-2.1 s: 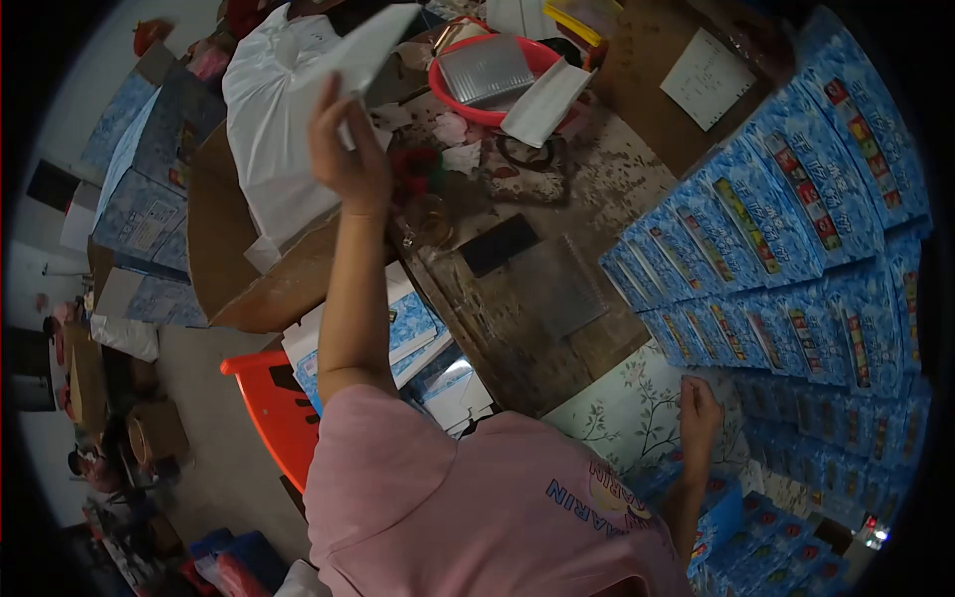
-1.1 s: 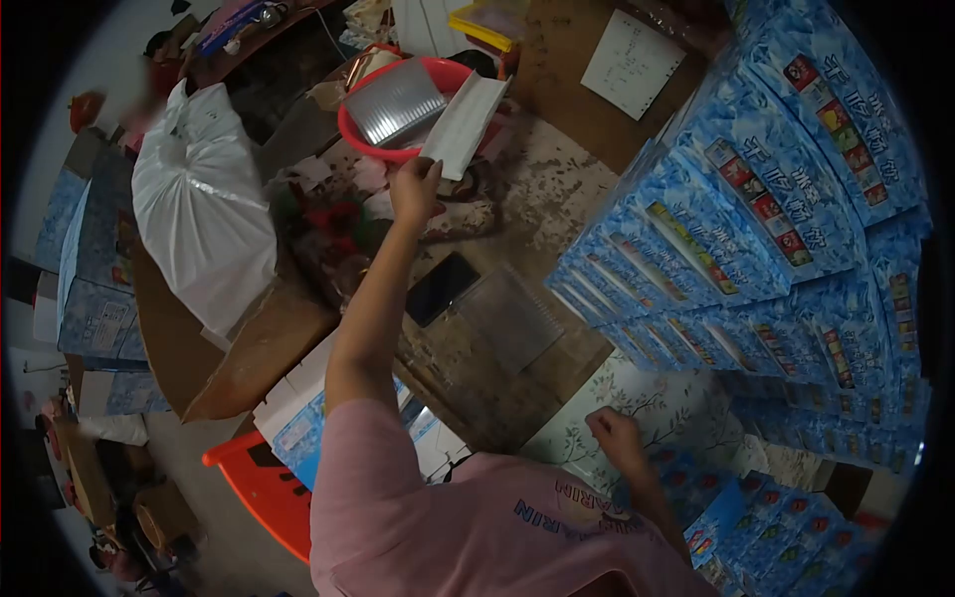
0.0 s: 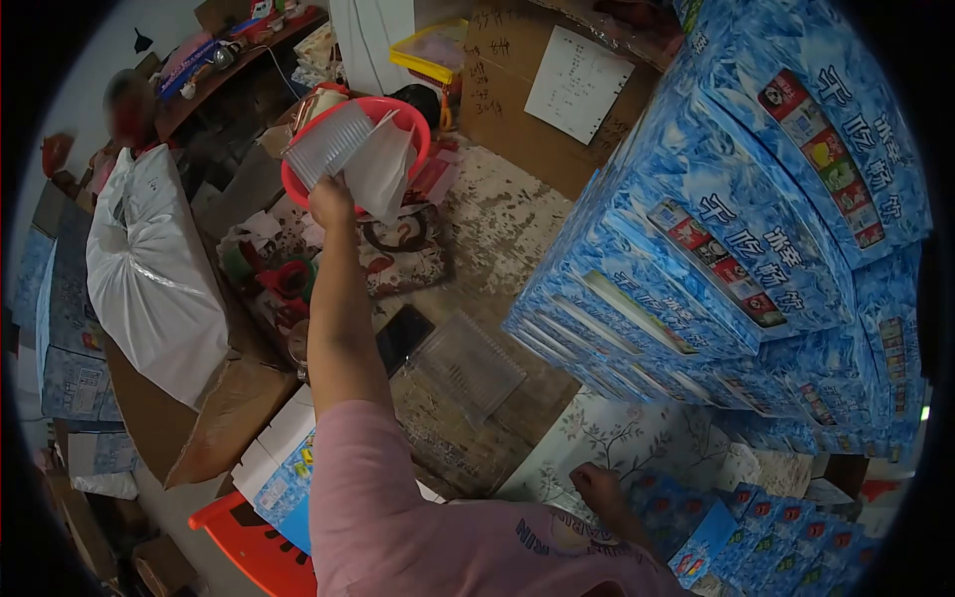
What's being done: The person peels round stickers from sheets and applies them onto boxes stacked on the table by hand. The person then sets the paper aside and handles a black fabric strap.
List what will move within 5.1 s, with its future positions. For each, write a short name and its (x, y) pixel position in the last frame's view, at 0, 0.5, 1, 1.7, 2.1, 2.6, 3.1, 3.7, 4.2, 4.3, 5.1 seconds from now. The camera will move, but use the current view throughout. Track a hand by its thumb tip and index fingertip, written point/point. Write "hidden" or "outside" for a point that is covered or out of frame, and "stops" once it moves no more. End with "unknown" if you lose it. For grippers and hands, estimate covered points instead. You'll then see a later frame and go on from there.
sheet of round stickers: (373, 167) (367, 171) (375, 179) (381, 186) (360, 155) (330, 269) (605, 526) (698, 565) (691, 594) (696, 589) (649, 527)
left hand: (341, 171)/(332, 182) (334, 198)/(328, 209) (339, 200)/(321, 212) (360, 229)/(356, 228) (311, 180)/(323, 174) (264, 406)/(281, 378) (490, 564)/(529, 567) outside/(656, 563) outside outside (622, 591)/(634, 544)
right hand: (571, 479)/(575, 476) (564, 487)/(569, 485) (561, 481)/(565, 478) (558, 482)/(563, 482) (557, 484)/(561, 482) (573, 489)/(571, 486) (627, 566)/(602, 524) outside/(707, 557) (741, 593)/(774, 546) (783, 575)/(803, 526) (684, 581)/(699, 565)

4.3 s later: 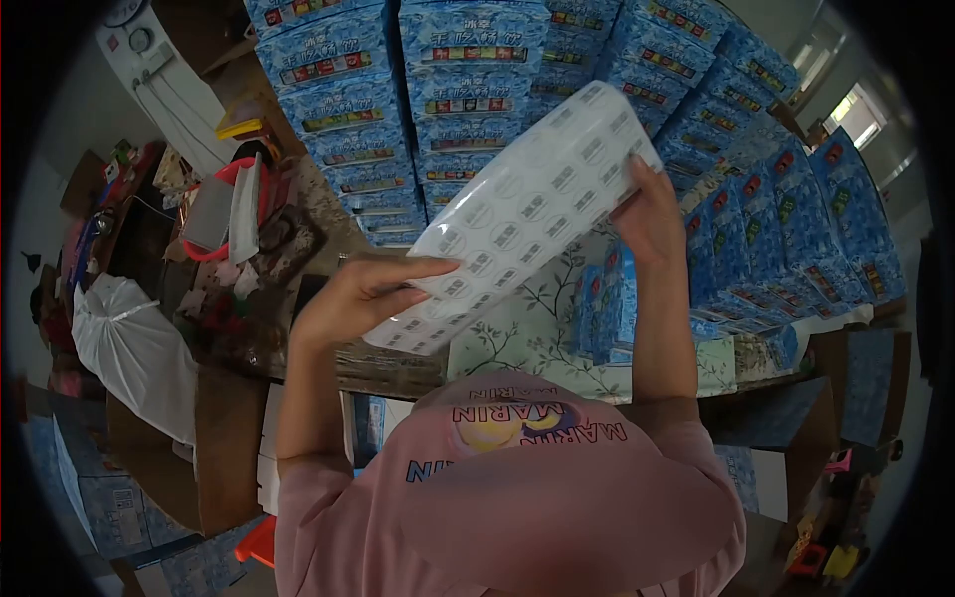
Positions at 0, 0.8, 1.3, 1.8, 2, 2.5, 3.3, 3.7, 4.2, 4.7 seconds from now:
sheet of round stickers: (519, 213) (392, 186) (379, 197) (432, 272) (473, 262) (476, 262) (461, 225) (445, 193) (441, 236) (449, 202)
left hand: (425, 301)/(451, 265) (460, 269)/(457, 242) (368, 327)/(329, 284) (405, 277)/(355, 216) (448, 247)/(454, 214) (466, 179)/(471, 169) (452, 146)/(456, 150) (434, 78)/(428, 45) (459, 138)/(463, 116) (464, 111)/(471, 80)
right hand: (638, 153)/(623, 122) (505, 220)/(511, 202) (498, 279)/(488, 240) (486, 263)/(486, 239) (507, 223)/(509, 205) (509, 172)/(494, 154) (493, 134)/(492, 121) (512, 23)/(513, 27) (467, 76)/(470, 72) (477, 68)/(469, 57)

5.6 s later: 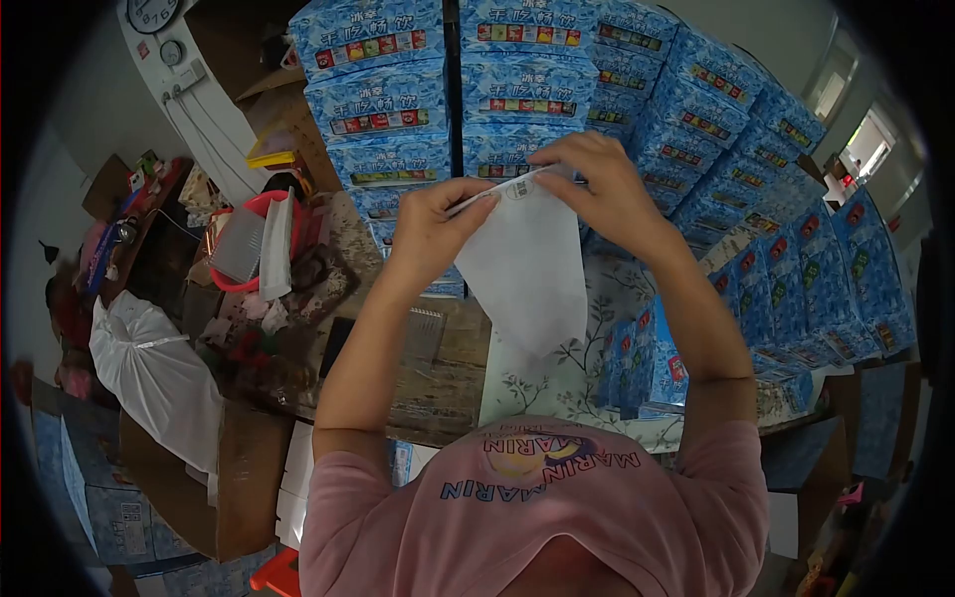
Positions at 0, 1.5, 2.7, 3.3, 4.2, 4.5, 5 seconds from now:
sheet of round stickers: (525, 269) (431, 247) (475, 259) (443, 231) (477, 298) (493, 276) (498, 272)
left hand: (494, 203)/(494, 193) (395, 186)/(391, 162) (435, 195)/(439, 190) (409, 152)/(409, 152) (510, 233)/(516, 211) (505, 217)/(512, 190) (511, 215)/(518, 190)
right hand: (546, 173)/(546, 165) (382, 145)/(385, 137) (477, 190)/(464, 182) (525, 153)/(530, 153) (528, 191)/(531, 186) (526, 175)/(528, 171) (530, 166)/(533, 157)

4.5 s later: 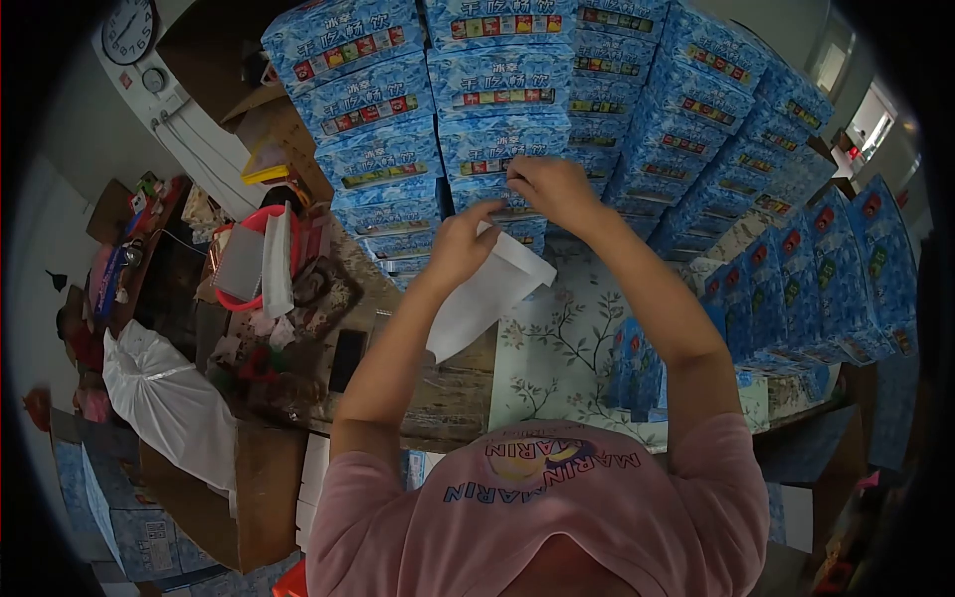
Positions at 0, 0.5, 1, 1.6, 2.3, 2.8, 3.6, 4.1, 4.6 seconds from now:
sheet of round stickers: (486, 291) (492, 285) (492, 291) (430, 322) (408, 256) (361, 335) (379, 335) (562, 296) (656, 305)
left hand: (496, 228)/(501, 197) (502, 224)/(508, 197) (458, 240)/(463, 231) (373, 251)/(380, 250) (386, 215)/(390, 210) (310, 296)/(315, 296) (334, 311)/(336, 308) (568, 338)/(566, 325) (649, 257)/(632, 213)
right hand: (514, 181)/(516, 177) (518, 171)/(520, 161) (503, 233)/(506, 225) (404, 218)/(408, 212) (385, 192)/(387, 183) (703, 306)/(626, 367) (755, 445)/(714, 450) (630, 299)/(588, 298) (729, 276)/(717, 259)

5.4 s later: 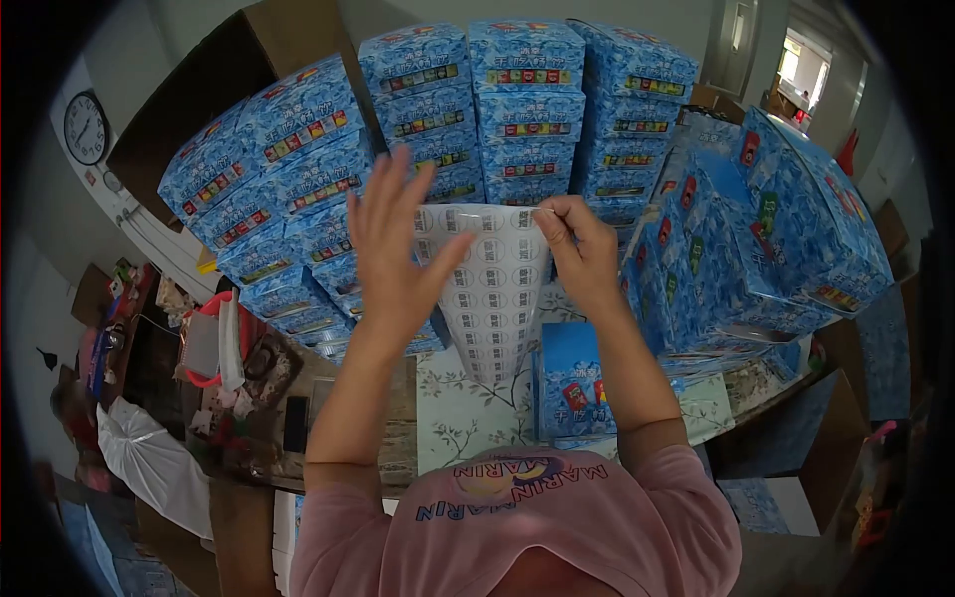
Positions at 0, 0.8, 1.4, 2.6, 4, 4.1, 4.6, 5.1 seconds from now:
sheet of round stickers: (486, 284) (442, 294) (396, 292) (392, 246) (402, 255) (405, 258) (414, 282) (417, 245)
left hand: (452, 210)/(430, 178) (451, 204)/(450, 203) (347, 183)/(357, 183) (365, 201)/(369, 194) (389, 227)/(393, 226) (390, 228)/(395, 229) (394, 241)/(397, 242) (396, 217)/(400, 209)
right hand: (538, 214)/(539, 212) (483, 202)/(480, 193) (375, 167)/(373, 162) (392, 191)/(398, 185) (410, 73)/(415, 73) (416, 86)/(420, 87) (416, 101)/(422, 86) (433, 199)/(433, 194)

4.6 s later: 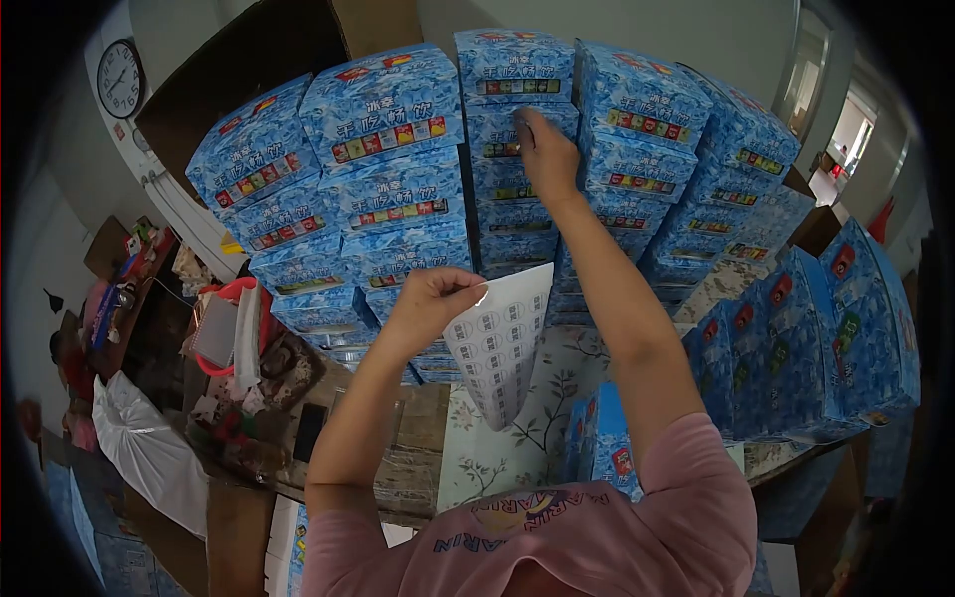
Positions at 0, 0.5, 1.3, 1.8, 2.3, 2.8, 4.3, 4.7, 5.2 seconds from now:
sheet of round stickers: (500, 340) (526, 312) (572, 337) (572, 351) (567, 315) (566, 327) (579, 347) (572, 326) (548, 325)
left hand: (483, 290)/(484, 290) (507, 275)/(510, 263) (548, 267)/(548, 262) (537, 254)/(540, 248) (528, 259)/(532, 251) (519, 246)/(523, 241) (546, 268)/(552, 260) (531, 253)/(536, 251) (535, 272)/(540, 272)
right hand: (519, 122)/(529, 106) (557, 265)/(552, 254) (586, 276)/(591, 260) (587, 261)/(591, 255) (635, 134)/(628, 131) (583, 238)/(584, 228) (584, 274)/(578, 258) (624, 216)/(626, 207) (660, 130)/(660, 132)

